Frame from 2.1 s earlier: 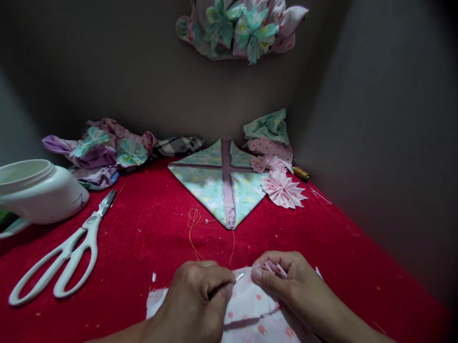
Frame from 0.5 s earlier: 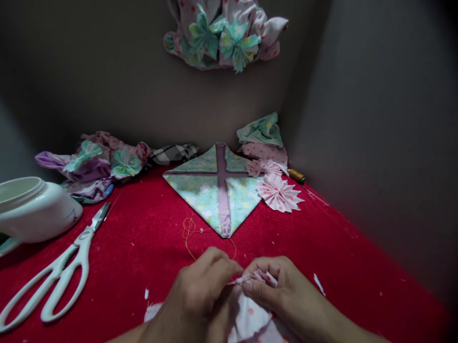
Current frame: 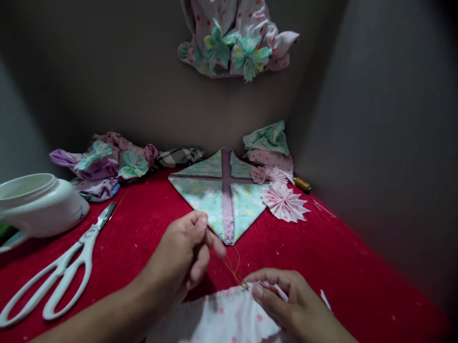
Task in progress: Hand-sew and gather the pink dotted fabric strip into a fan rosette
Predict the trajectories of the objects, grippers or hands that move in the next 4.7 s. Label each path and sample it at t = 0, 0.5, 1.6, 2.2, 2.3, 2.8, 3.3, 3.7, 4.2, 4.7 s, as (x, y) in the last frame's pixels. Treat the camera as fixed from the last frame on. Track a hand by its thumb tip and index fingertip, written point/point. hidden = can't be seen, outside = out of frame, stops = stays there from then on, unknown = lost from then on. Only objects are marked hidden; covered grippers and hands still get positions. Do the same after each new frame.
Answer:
pink dotted fabric strip: (225, 319) (218, 316) (222, 316) (254, 326) (254, 327) (252, 328) (251, 325) (250, 323) (251, 323) (264, 334)
sewing needle with orange thread: (208, 224) (141, 171) (197, 209) (245, 292) (247, 294) (250, 299) (249, 296) (250, 293) (250, 292) (265, 291)
left hand: (208, 216)/(213, 240) (156, 179)/(156, 168) (203, 213)/(196, 223) (242, 296)/(246, 306) (241, 301)/(250, 310) (238, 303)/(253, 328) (237, 301)/(251, 328) (239, 296)/(251, 313) (244, 299)/(255, 309) (259, 292)/(266, 307)
right hand: (245, 285)/(248, 297) (246, 284)/(244, 295) (245, 289)/(248, 297) (259, 291)/(263, 303) (260, 291)/(262, 302) (258, 292)/(264, 305) (257, 293)/(264, 303) (256, 290)/(264, 302) (252, 290)/(263, 303) (254, 296)/(269, 306)

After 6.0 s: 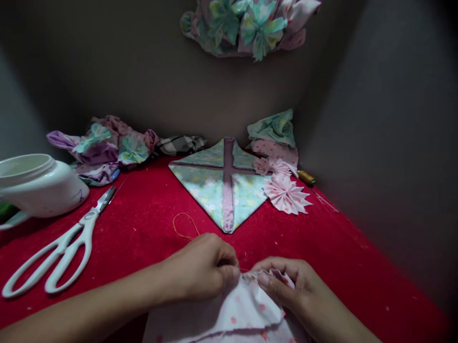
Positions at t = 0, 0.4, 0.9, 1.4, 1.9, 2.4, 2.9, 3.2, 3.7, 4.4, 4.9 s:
pink dotted fabric strip: (233, 313) (225, 309) (255, 308) (258, 303) (254, 302) (254, 303) (258, 306) (267, 311) (233, 306) (240, 311) (234, 307)
sewing needle with orange thread: (240, 270) (216, 215) (254, 277) (256, 280) (255, 277) (256, 276) (257, 268) (267, 265) (168, 159) (251, 267) (227, 221)
left hand: (237, 272)/(236, 280) (224, 222)/(211, 232) (252, 280)/(253, 289) (248, 286)/(261, 308) (247, 283)/(259, 307) (248, 281)/(263, 298) (253, 271)/(262, 264) (262, 255)/(266, 271) (176, 169)/(172, 165) (250, 277)/(263, 278) (245, 233)/(241, 235)
right hand: (251, 273)/(250, 283) (253, 275)/(252, 285) (267, 277)/(272, 285) (269, 274)/(271, 285) (268, 274)/(272, 284) (264, 269)/(272, 282) (260, 271)/(261, 280) (259, 271)/(270, 285) (262, 271)/(260, 280) stops

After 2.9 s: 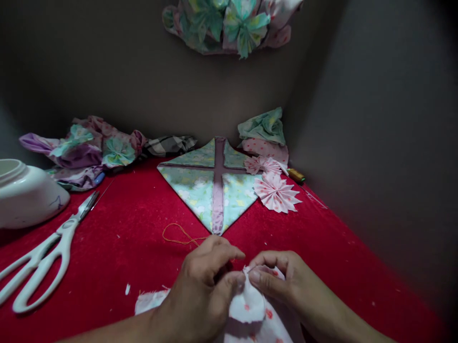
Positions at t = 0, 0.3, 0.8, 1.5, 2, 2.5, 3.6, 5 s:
pink dotted fabric strip: (243, 313) (252, 318) (219, 314) (226, 318) (220, 314) (220, 314) (252, 306) (248, 298)
sewing needle with orange thread: (244, 272) (253, 269) (149, 162) (239, 271) (213, 225) (222, 229) (248, 274) (245, 276)
left hand: (239, 276)/(249, 268) (248, 258)/(252, 275) (158, 172)/(153, 168) (236, 282)/(251, 282) (230, 236)/(228, 238) (232, 237)/(221, 252) (245, 276)/(245, 283) (237, 281)/(246, 298)
right hand: (246, 275)/(248, 284) (244, 276)/(256, 289) (249, 275)/(248, 284) (248, 277)/(246, 283) (249, 276)/(248, 283) (249, 276)/(246, 282) (262, 282)/(264, 277) (265, 276)/(266, 289)

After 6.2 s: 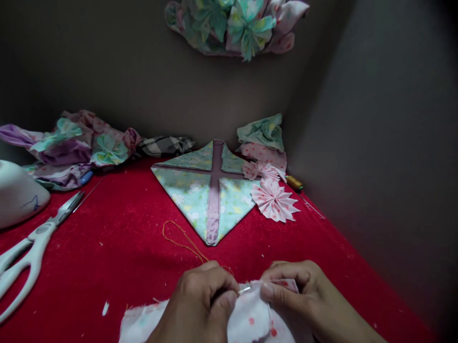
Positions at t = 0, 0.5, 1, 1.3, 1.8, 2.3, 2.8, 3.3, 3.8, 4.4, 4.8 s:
pink dotted fabric strip: (242, 316) (242, 317) (244, 316) (246, 313) (246, 313) (248, 317) (247, 324) (248, 326) outside (244, 340) (218, 335)
sewing needle with orange thread: (244, 290) (244, 291) (245, 286) (247, 285) (246, 283) (246, 287) (245, 289) (249, 277) (249, 299) (252, 285) (218, 240)
left hand: (230, 290)/(238, 308) (232, 293)/(242, 308) (236, 288)/(242, 304) (237, 286)/(245, 303) (240, 286)/(243, 297) (242, 290)/(243, 300) (236, 291)/(236, 304) (243, 277)/(248, 283) (242, 294)/(248, 321) (246, 284)/(250, 302) (219, 228)/(219, 245)
right hand: (259, 288)/(262, 302) (255, 283)/(259, 296) (258, 284)/(260, 295) (257, 283)/(258, 295) (258, 279)/(261, 293) (255, 284)/(257, 293) (251, 290)/(257, 301) (251, 283)/(250, 294) (246, 301)/(262, 316) (243, 294)/(259, 307) (251, 296)/(263, 310)

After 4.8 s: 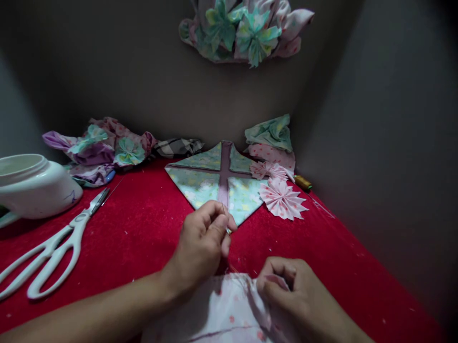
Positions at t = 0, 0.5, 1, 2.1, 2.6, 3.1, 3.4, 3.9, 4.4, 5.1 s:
pink dotted fabric strip: (229, 313) (230, 306) (232, 307) (210, 328) (242, 320) (240, 320) (241, 315) (243, 311) (244, 309) (246, 308)
sewing needle with orange thread: (228, 229) (161, 163) (118, 134) hidden (242, 297) (237, 298) (240, 296) (242, 294) stops
left hand: (229, 218)/(230, 233) (171, 174)/(165, 171) (124, 129)/(125, 127) unknown
right hand: (259, 282)/(270, 294) (270, 271)/(280, 281) (272, 278)/(279, 284) (253, 294)/(249, 308) (253, 295)/(258, 309) (251, 293)/(258, 309) (250, 291)/(258, 306) (250, 292)/(260, 303) (251, 291)/(259, 305) (248, 284)/(256, 297)

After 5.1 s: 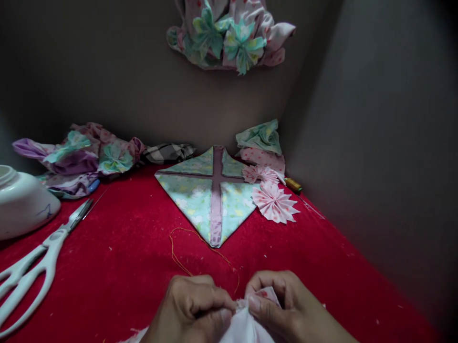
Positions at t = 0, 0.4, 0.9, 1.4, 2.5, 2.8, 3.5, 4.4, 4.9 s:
pink dotted fabric strip: (243, 326) (249, 321) (255, 333) (219, 341) (241, 340) (249, 333) (253, 332) (253, 333) (250, 331)
sewing needle with orange thread: (239, 306) (242, 302) (251, 294) (205, 239) (241, 277) (245, 294) (251, 299) (255, 302) (253, 307)
left hand: (227, 312)/(240, 337) (233, 307)/(245, 323) (246, 295)/(255, 313) (203, 224)/(205, 238) (247, 286)/(243, 291) (241, 287)/(243, 300) (251, 295)/(251, 311) (249, 303)/(252, 316) (237, 305)/(248, 323)
right hand: (244, 300)/(253, 312) (241, 302)/(250, 309) (246, 306)/(255, 307) (258, 298)/(268, 308) (261, 295)/(269, 313) (263, 297)/(270, 314) (262, 304)/(269, 318) (262, 295)/(272, 319) (263, 294)/(266, 310)

